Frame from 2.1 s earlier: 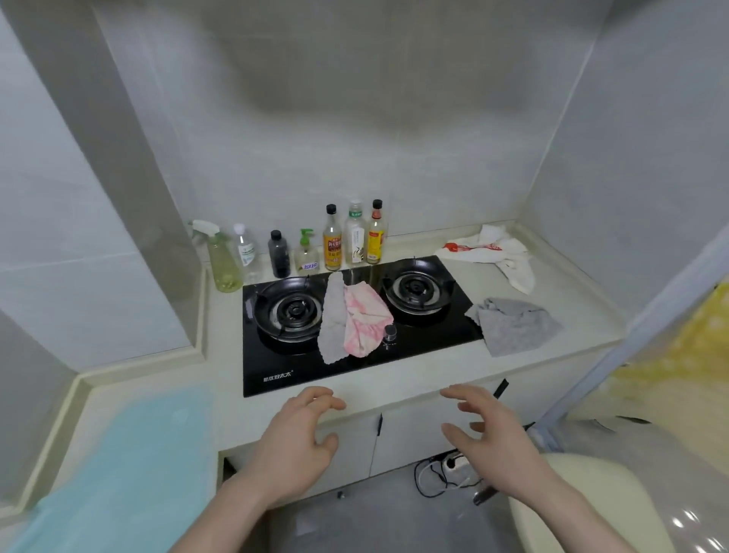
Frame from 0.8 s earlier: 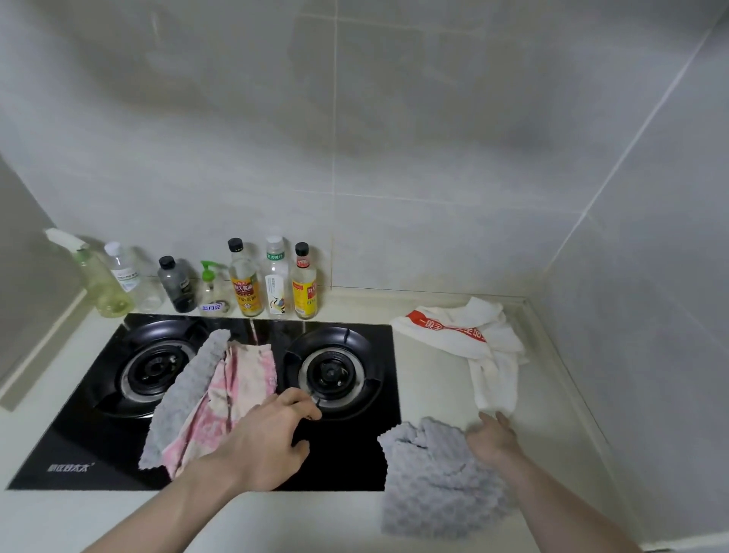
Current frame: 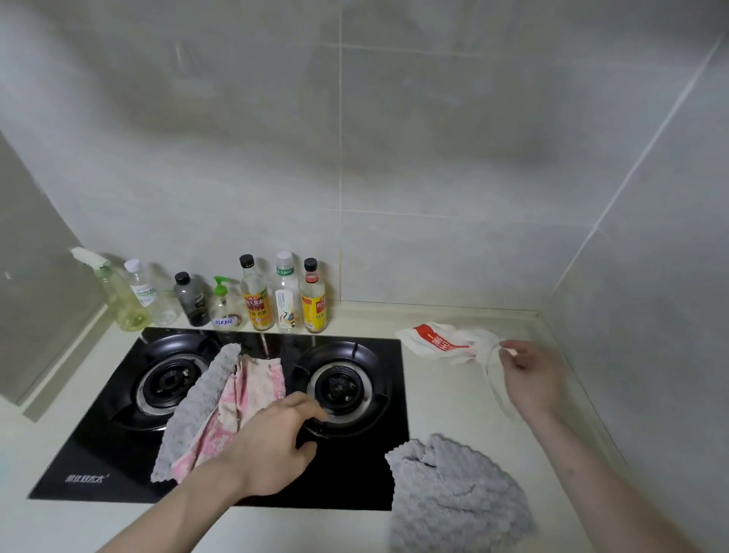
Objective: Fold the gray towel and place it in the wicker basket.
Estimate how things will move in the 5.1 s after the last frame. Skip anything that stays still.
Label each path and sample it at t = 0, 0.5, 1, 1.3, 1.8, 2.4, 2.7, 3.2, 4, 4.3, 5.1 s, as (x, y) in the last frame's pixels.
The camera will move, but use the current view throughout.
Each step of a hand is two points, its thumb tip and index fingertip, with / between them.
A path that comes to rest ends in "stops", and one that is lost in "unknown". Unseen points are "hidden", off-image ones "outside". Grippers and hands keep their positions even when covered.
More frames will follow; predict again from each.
white towel with red print: (469, 348) (442, 340) (433, 385) (419, 410) (405, 348) (320, 365) (161, 516) outside (315, 441) (327, 404) (312, 455)
left hand: (315, 441)/(330, 413) (406, 368)/(394, 292) (396, 360)/(406, 309) (384, 402)/(385, 328) (277, 286)/(268, 302) outside unknown
right hand: (507, 356)/(501, 351) (517, 217)/(516, 205) (476, 237)/(455, 214) (439, 267)/(409, 245) (509, 225)/(482, 200) unknown

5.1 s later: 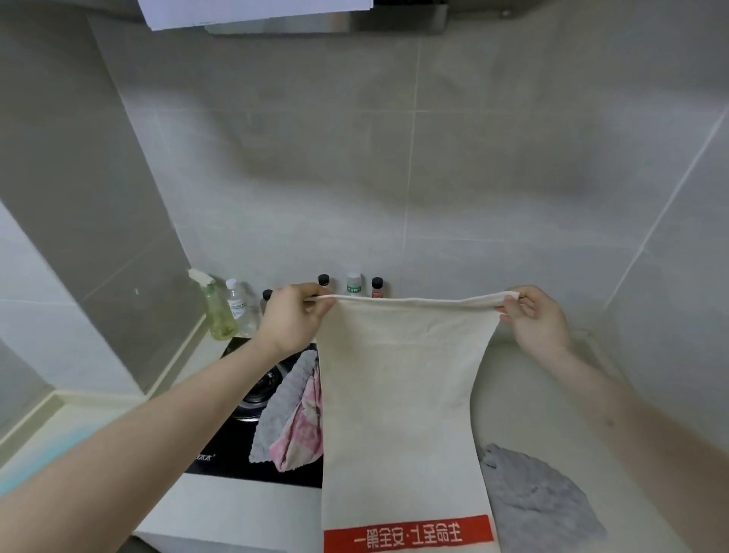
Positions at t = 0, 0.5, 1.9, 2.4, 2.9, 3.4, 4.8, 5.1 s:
white towel with red print: (403, 428) (397, 500) (402, 483) (402, 482) (401, 474) (402, 475) (406, 480) (405, 487)
left hand: (330, 299)/(333, 302) (328, 443)/(334, 447) (336, 456)/(340, 445) (333, 429)/(344, 422) (339, 417)/(341, 416) (329, 404)/(337, 402) (334, 493)/(344, 490) (336, 526)/(343, 530)
right hand: (506, 298)/(503, 303) (513, 444)/(507, 444) (475, 464)/(466, 447) (440, 411)/(442, 392) (445, 414)/(437, 402) (455, 405)/(452, 405) (484, 505)/(482, 500) (488, 529)/(485, 528)

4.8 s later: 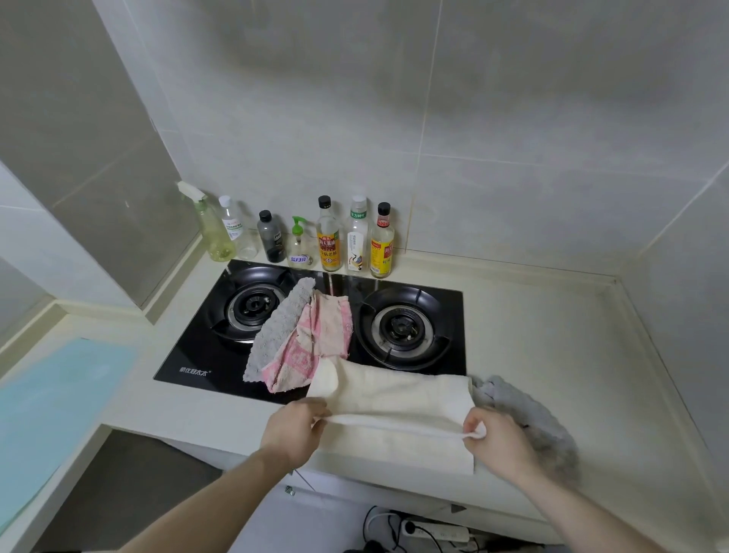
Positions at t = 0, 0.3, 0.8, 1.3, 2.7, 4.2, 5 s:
white towel with red print: (394, 413) (394, 418) (396, 426) (399, 427) (416, 423) (385, 429) (392, 425)
left hand: (321, 419)/(331, 416) (322, 446)/(329, 450) (332, 444)/(328, 426) (347, 445)/(355, 416) (371, 476)/(376, 428) (366, 401)/(354, 401) (357, 407)/(356, 402)
right hand: (471, 442)/(470, 439) (471, 464)/(469, 463) (463, 452)/(469, 459) (463, 428)/(471, 430) (464, 397)/(460, 385) (405, 396)/(412, 388) (422, 400)/(415, 390)

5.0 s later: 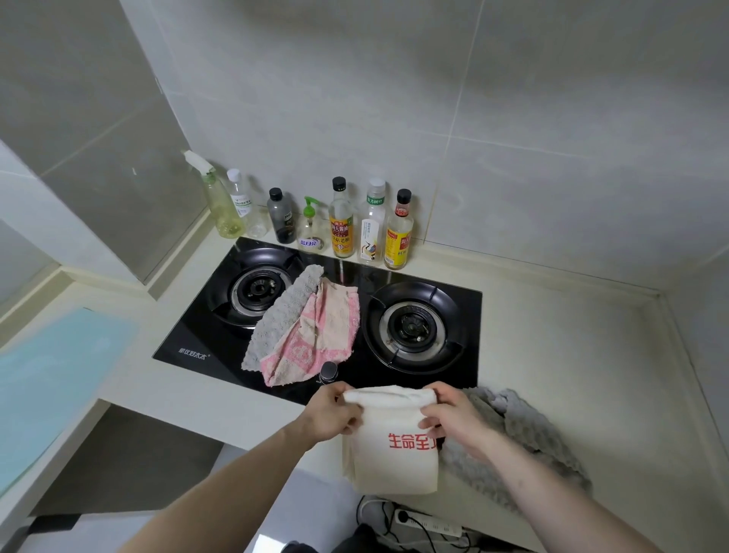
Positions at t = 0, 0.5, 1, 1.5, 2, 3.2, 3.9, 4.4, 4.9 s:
white towel with red print: (391, 437) (393, 431) (391, 444) (393, 450) (381, 449) outside hidden hidden hidden
left hand: (354, 413)/(355, 407) (355, 418)/(365, 408) (346, 461)/(364, 446) (354, 454)/(358, 447) (346, 447)/(348, 439) unknown
right hand: (425, 413)/(419, 401) (426, 430)/(428, 419) (428, 463)/(426, 456) (420, 454)/(426, 460) (408, 456)/(422, 430) outside unknown

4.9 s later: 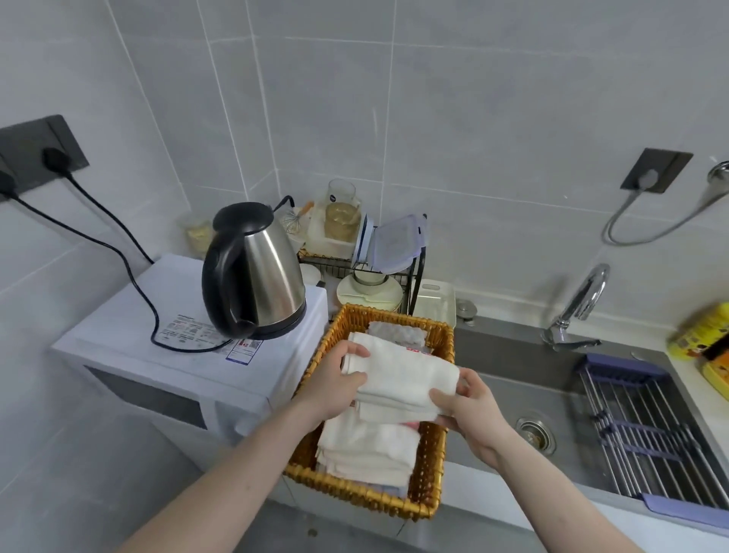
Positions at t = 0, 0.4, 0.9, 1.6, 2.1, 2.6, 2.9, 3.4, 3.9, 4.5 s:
white towel with red print: (399, 379) (400, 332) (398, 330) (394, 339) (397, 341) (399, 336) (393, 335) (393, 335) hidden hidden
left hand: (360, 374)/(368, 357) (364, 324)/(373, 309) (369, 324)/(378, 311) (371, 331)/(373, 326) (385, 340)/(395, 327) (379, 334)/(396, 324) (403, 356)/(427, 344) outside unknown
right hand: (431, 393)/(440, 375) (424, 342)/(434, 331) (425, 330)/(434, 322) (421, 337)/(427, 329) (423, 341)/(411, 326) (431, 336)/(425, 318) (467, 366)/(466, 340) outside unknown

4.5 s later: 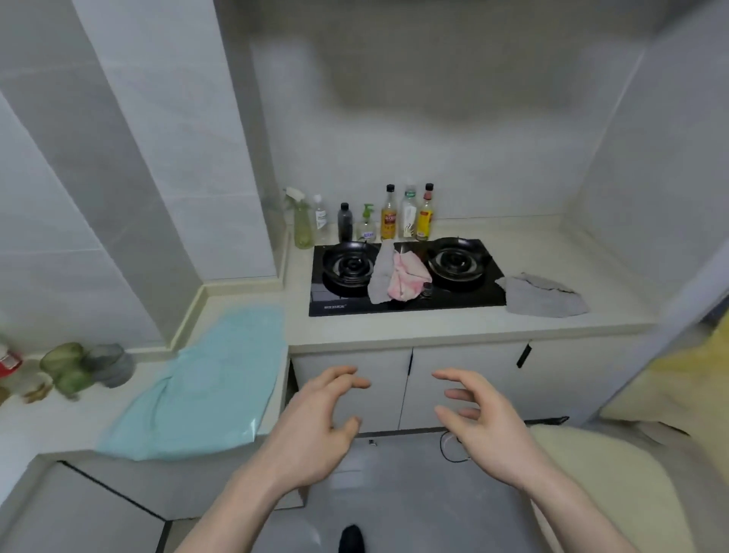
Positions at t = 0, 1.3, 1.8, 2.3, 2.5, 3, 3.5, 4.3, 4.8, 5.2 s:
gray textured towel: (540, 296) (540, 296) (540, 296) (520, 279) (517, 264) (515, 253) (479, 247) (485, 243) (506, 240) (494, 297)
left hand: (357, 417)/(370, 386) (476, 261)/(479, 249) (477, 264)/(476, 255) (493, 254)/(493, 243) (505, 242)/(498, 219) (511, 227)/(497, 228) (516, 203)/(500, 212) (498, 200)/(492, 208) (484, 224)/(488, 223) (477, 295)/(477, 295)
right hand: (439, 409)/(433, 379) (524, 293)/(521, 283) (528, 314)/(524, 308) (530, 250)/(532, 242) (534, 225)/(531, 216) (536, 232)/(547, 229) (513, 226)/(511, 221) (519, 211)/(514, 211) (545, 226)/(540, 223) (536, 300)/(534, 294)

